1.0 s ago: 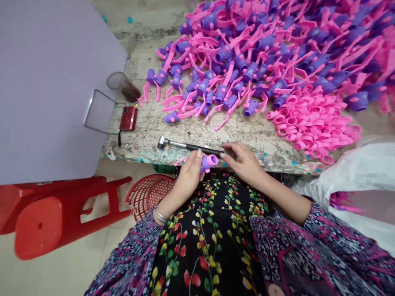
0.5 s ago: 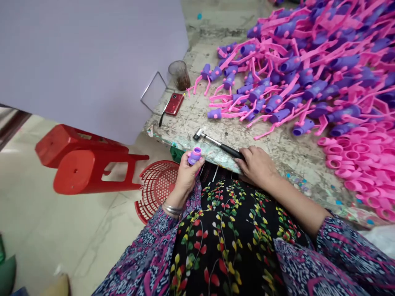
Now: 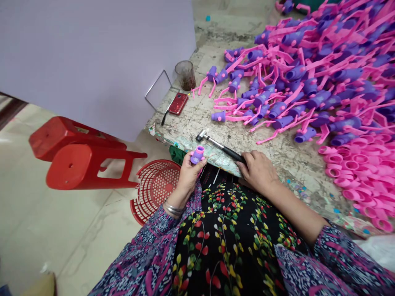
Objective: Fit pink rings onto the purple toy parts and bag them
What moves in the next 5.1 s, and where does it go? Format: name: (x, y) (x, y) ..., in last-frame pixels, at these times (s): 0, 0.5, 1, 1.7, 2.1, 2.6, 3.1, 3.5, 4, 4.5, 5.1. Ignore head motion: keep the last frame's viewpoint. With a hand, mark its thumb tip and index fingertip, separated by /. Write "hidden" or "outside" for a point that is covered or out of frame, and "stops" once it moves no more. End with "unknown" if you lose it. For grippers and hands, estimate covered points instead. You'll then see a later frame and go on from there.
small hammer with black handle: (223, 148) (223, 148) (210, 139) (218, 145) (225, 144) (246, 134) (230, 155) (238, 144) (227, 153) (240, 144) (254, 146)
purple toy part with pink ring fitted: (197, 155) (200, 155) (207, 155) (203, 152) (203, 153) (203, 152) (202, 153) (202, 153) (202, 154) (202, 151) (236, 168)
left hand: (206, 159)/(197, 155) (209, 163)/(197, 153) (212, 164)/(205, 152) (207, 159)/(200, 154) (207, 159)/(200, 154) (206, 159)/(199, 154) (207, 158)/(199, 153) (206, 158)/(200, 153) (206, 158)/(200, 153) (207, 157)/(199, 151) (240, 178)/(234, 161)
right hand: (238, 162)/(242, 159) (238, 162)/(241, 156) (208, 154)/(205, 150) (221, 154)/(222, 144) (240, 158)/(242, 154) (255, 163)/(251, 148) (251, 169)/(244, 156) (254, 166)/(249, 152) (252, 161)/(246, 148) (254, 161)/(252, 151) (233, 183)/(230, 163)

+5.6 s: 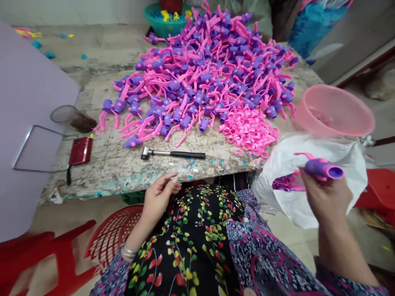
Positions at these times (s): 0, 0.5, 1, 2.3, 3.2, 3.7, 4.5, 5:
purple toy part with pink legs: (204, 124) (204, 124) (200, 114) (197, 152) (192, 152) (205, 160) stops
pink ring: hidden hidden hidden (227, 154) (215, 153) (218, 154) (215, 157) (213, 157)
left hand: (178, 179)/(178, 174) (185, 173)/(185, 171) (165, 176)/(167, 174) (217, 160)/(211, 155) (211, 158)/(209, 153) (202, 152)/(208, 172) (206, 156)/(204, 182) (206, 157)/(204, 183)
right hand: (296, 168)/(302, 165) (256, 154)/(254, 148) (199, 119)/(197, 113) (225, 156)/(226, 152) (217, 154)/(213, 151) (221, 155)/(216, 150) (217, 157)/(213, 154) (214, 158)/(211, 155)

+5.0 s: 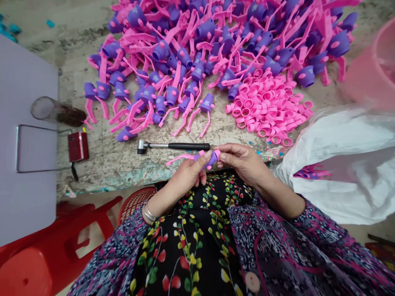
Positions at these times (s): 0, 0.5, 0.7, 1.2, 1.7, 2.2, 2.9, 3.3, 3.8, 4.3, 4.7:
purple toy part with pink legs: (209, 159) (200, 158) (200, 158) (207, 161) (206, 163) (210, 165) (211, 173) (217, 171) (239, 161) (328, 175) hidden
pink ring: (217, 155) (216, 154) (215, 156) (216, 157) (215, 159) (220, 164) (221, 175) (224, 172) (249, 162) hidden hidden
left hand: (209, 153)/(207, 183) (210, 154)/(204, 174) (208, 154)/(200, 171) (202, 155)/(203, 178) (203, 155)/(204, 176) (204, 152)/(204, 179) (216, 164)/(207, 172) (214, 160)/(211, 177) (235, 160)/(231, 181) (204, 117)/(200, 109) (211, 115)/(205, 103)
right hand: (218, 156)/(215, 150) (215, 159)/(212, 152) (213, 159)/(210, 152) (211, 166)/(209, 152) (209, 166)/(207, 157) (233, 130)/(209, 142) (221, 137)/(199, 148) (225, 135)/(196, 150) (239, 166)/(229, 150) unknown

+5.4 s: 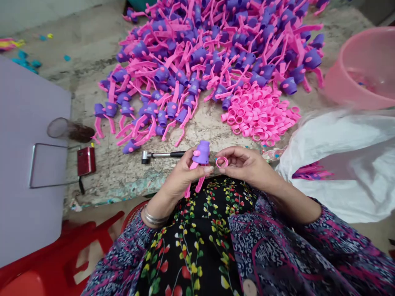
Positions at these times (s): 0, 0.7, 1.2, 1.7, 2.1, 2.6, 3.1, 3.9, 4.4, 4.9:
purple toy part with pink legs: (202, 153) (204, 150) (206, 153) (206, 166) (212, 165) (216, 163) (211, 156) (209, 165) (207, 169) (206, 167)
left hand: (213, 168)/(205, 154) (218, 165)/(207, 150) (216, 170)/(208, 148) (212, 182)/(212, 157) (203, 171)/(210, 156) (207, 167)/(215, 155) (207, 164)/(203, 158) (205, 154)/(205, 179) (201, 158)/(200, 186) (207, 158)/(202, 179)
right hand: (219, 171)/(217, 159) (225, 170)/(216, 154) (234, 164)/(228, 153) (231, 164)/(225, 151) (223, 169)/(221, 155) (220, 166)/(222, 159) (223, 164)/(221, 160) (219, 169)/(211, 159) (221, 169)/(217, 157) (218, 169)/(215, 158)

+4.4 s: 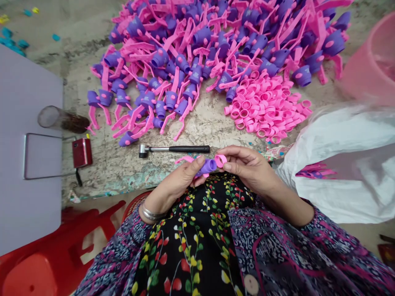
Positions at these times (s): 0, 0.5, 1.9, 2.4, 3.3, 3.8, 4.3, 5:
purple toy part with pink legs: (207, 167) (207, 165) (200, 161) (207, 166) (206, 170) (206, 169) (213, 170) (208, 176)
pink ring: (220, 160) (218, 160) (212, 160) (214, 163) (214, 168) (214, 167) (224, 172) (219, 180)
left hand: (202, 155)/(200, 183) (208, 155)/(202, 176) (210, 153)/(202, 169) (204, 156)/(202, 171) (206, 158)/(203, 175) (207, 158)/(201, 176) (208, 157)/(207, 172) (215, 168)/(202, 167)
right hand: (223, 168)/(219, 154) (219, 167)/(217, 155) (211, 163)/(208, 157) (208, 172)/(208, 159) (211, 175)/(207, 166) (210, 174)/(206, 164) (234, 133)/(205, 146) (222, 141)/(192, 157)

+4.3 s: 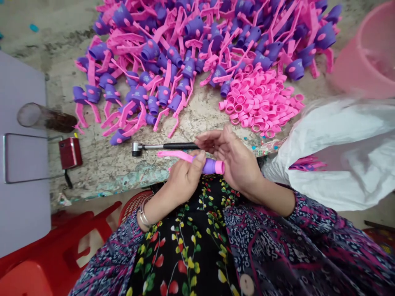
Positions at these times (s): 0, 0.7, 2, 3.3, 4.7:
small hammer with black handle: (169, 146) (169, 146) (169, 146) (169, 146) (173, 106)
purple toy part with pink legs: (209, 166) (204, 172) (209, 179) (204, 172) (126, 157)
pink ring: (220, 168) (215, 176) (220, 183) (213, 172) (127, 149)
left hand: (203, 153)/(203, 168) (211, 164)/(198, 164) (215, 172)/(207, 173) (201, 156)/(207, 170) (109, 149)/(131, 162)
right hand: (229, 127)/(199, 142) (217, 136)/(187, 154) (211, 145)/(190, 159) (216, 137)/(190, 148) (197, 155)/(190, 132)

